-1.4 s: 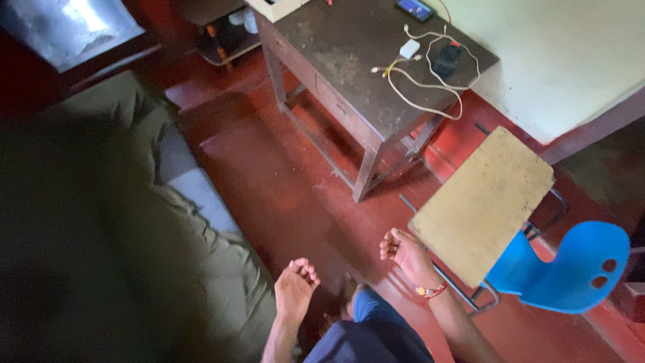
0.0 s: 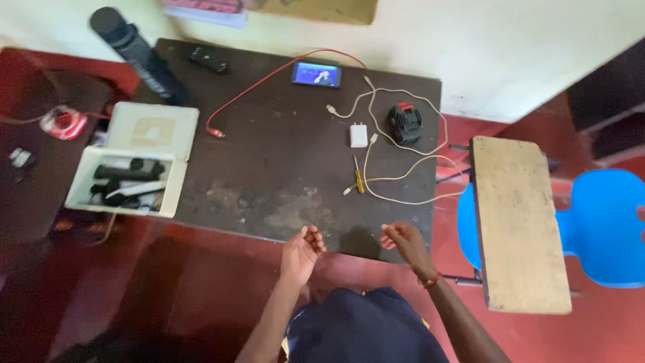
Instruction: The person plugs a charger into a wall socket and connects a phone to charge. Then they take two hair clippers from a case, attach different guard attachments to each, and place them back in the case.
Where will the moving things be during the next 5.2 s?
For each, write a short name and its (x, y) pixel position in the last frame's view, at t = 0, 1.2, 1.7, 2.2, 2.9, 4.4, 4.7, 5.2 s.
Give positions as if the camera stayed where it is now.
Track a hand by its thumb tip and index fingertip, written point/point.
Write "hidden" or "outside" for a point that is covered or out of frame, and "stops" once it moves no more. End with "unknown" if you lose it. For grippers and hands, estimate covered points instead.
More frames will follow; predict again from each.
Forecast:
white charger adapter: (359, 135) (351, 138) (363, 174) (323, 193) (307, 192) (349, 169) (353, 168) (357, 168)
left hand: (302, 229)/(312, 231) (301, 199)/(309, 204) (328, 176)/(342, 181) (316, 180)/(326, 185) (296, 182)/(308, 185) (344, 161)/(348, 158) (349, 159)/(355, 155) (357, 160)/(360, 157)
right hand: (386, 227)/(384, 235) (346, 147)/(363, 135) (366, 181)/(385, 167) (376, 177)/(380, 178) (364, 146)/(374, 150) (377, 176)/(369, 185) (376, 182)/(370, 188) (382, 181)/(373, 186)

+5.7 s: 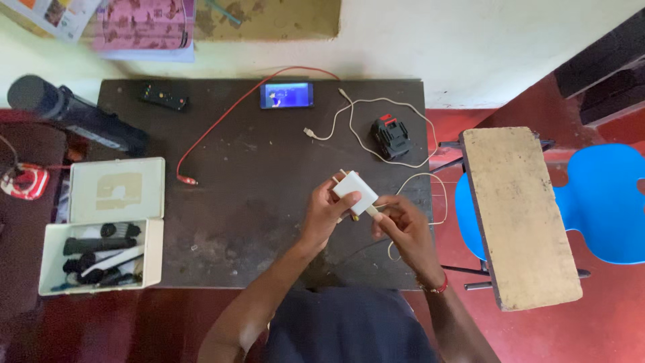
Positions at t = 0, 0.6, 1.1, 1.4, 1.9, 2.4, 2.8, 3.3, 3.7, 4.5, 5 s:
white charger adapter: (356, 192) (420, 174) (519, 113) outside outside outside outside outside outside hidden hidden
white USB charging cable: (433, 175) (378, 204) (428, 178) (393, 167) (433, 47) (436, 59) (434, 60) (447, 68) (452, 101) (489, 132) (444, 154)
left hand: (357, 195)/(355, 178) (377, 151)/(411, 163) (414, 200)/(411, 206) (408, 141)/(405, 151) (445, 47)/(451, 51) (450, 59)/(456, 62) (454, 58)/(459, 60) (463, 70)/(467, 69) (424, 138)/(425, 134) (406, 220)/(412, 214) (336, 222)/(344, 215)
right hand: (376, 216)/(374, 203) (405, 195)/(437, 172) (491, 136)/(530, 119) (611, 16)/outside outside outside outside outside (629, 84)/(583, 87) (371, 217)/(367, 214) (342, 205)/(333, 194)

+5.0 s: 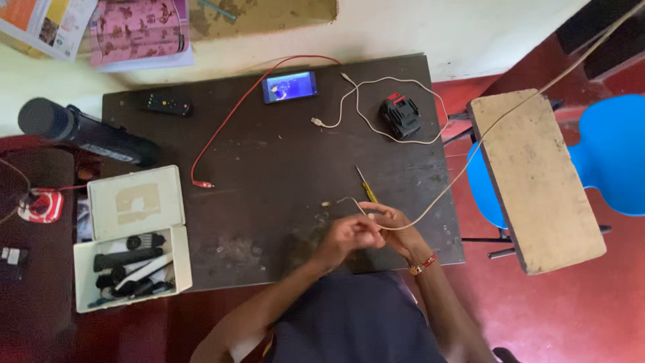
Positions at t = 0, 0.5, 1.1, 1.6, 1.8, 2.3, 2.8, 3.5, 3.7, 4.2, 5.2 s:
white USB charging cable: (474, 153) (489, 178) (439, 85) (490, 107) (483, 93) (450, 161) (420, 150) (423, 102) (419, 104) (417, 102) (438, 139)
smartphone with lit screen: (289, 87) (289, 87) (289, 87) (289, 87) (289, 87) (289, 87) (289, 87) (283, 93) (285, 94) (284, 120) (309, 184)
left hand: (372, 236)/(377, 227) (333, 187)/(348, 186) (338, 183)/(343, 186) (361, 177)/(354, 172) (354, 169)/(351, 168) (336, 201)/(339, 206) (278, 166)/(291, 173) (262, 98)/(259, 107) (265, 98)/(264, 102) (253, 104)/(262, 109) (281, 167)/(305, 174)
right hand: (372, 215)/(360, 203) (371, 231)/(360, 220) (352, 236)/(349, 237) (374, 229)/(369, 232) (377, 228)/(373, 230) (337, 216)/(336, 195) (313, 170)/(314, 168) (317, 94)/(321, 98) (316, 93)/(318, 98) (317, 114)/(316, 119) (344, 192)/(340, 196)

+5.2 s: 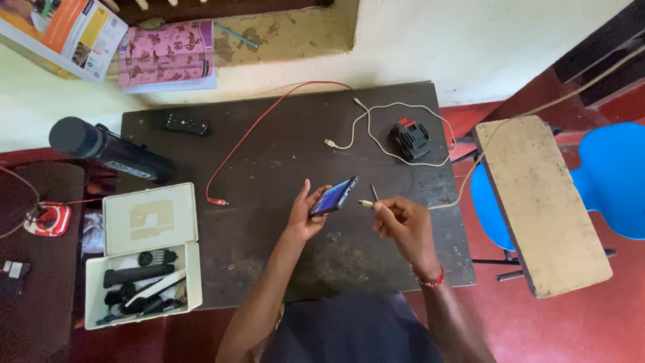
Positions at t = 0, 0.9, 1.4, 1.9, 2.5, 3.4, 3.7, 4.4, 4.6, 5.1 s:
white USB charging cable: (483, 152) (499, 134) (494, 135) (498, 141) (496, 131) (485, 93) stops
smartphone with lit screen: (334, 197) (354, 202) (358, 206) (362, 212) (360, 216) (357, 204) (348, 195) (329, 184) (331, 183) (339, 186)
left hand: (305, 180)/(329, 188) (322, 189)/(344, 193) (324, 187)/(344, 193) (326, 188)/(345, 192) (322, 192)/(340, 194) (321, 189)/(337, 193) (316, 184)/(330, 185) (297, 178)/(310, 180) (299, 179)/(312, 182) (307, 180)/(319, 182)
right hand: (378, 205)/(373, 209) (406, 205)/(404, 195) (413, 214)/(410, 204) (417, 222)/(413, 212) (411, 228)/(410, 219) (428, 209)/(430, 188) (480, 158)/(501, 126) outside outside (416, 223)/(410, 225)

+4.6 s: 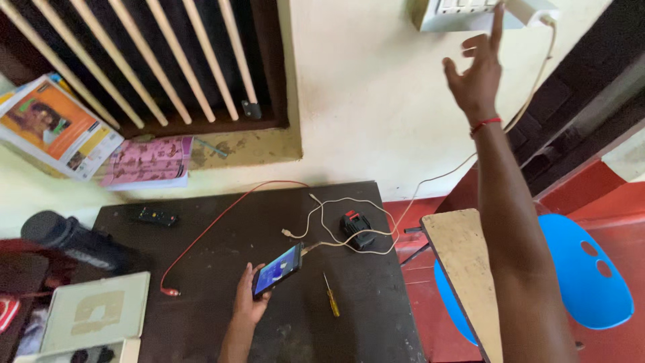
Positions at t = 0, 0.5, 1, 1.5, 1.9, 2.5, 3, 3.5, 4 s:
smartphone with lit screen: (277, 269) (286, 272) (270, 246) (256, 222) (255, 212) stops
left hand: (248, 266)/(263, 268) (258, 267)/(272, 268) (240, 242)/(251, 246) (233, 210)/(235, 218) (237, 200)/(237, 207) (251, 202)/(241, 202) (255, 218)/(235, 196) (249, 216)/(233, 203) (261, 265)/(259, 264)
right hand: (450, 58)/(467, 41) (353, 309)/(348, 311) (293, 358)/(297, 353) outside/(276, 359) outside/(276, 357) (269, 359)/(280, 358) (269, 361)/(282, 360) outside/(285, 362) outside/(296, 360)

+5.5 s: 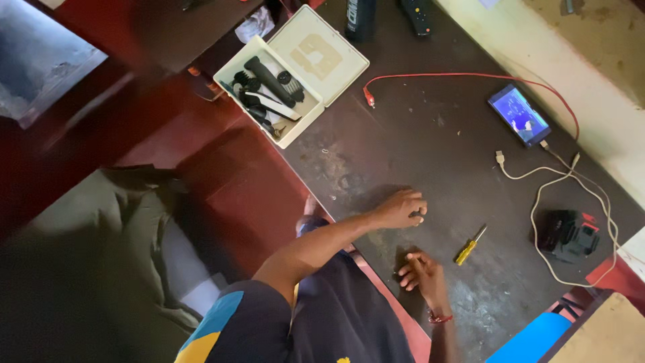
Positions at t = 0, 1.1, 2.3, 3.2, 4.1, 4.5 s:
black and white hair clipper: (272, 106) (280, 110) (400, 232) (477, 264) (491, 261) (484, 253)
left hand: (421, 220)/(419, 213) (271, 116)/(282, 102) (400, 217)/(398, 255) (491, 213)/(497, 227) (522, 237)/(515, 244) (515, 228)/(508, 233)
right hand: (413, 256)/(406, 260) (443, 268)/(435, 266) (426, 252)/(444, 228) (469, 282)/(469, 265) (461, 271)/(459, 262) (456, 262)/(455, 261)

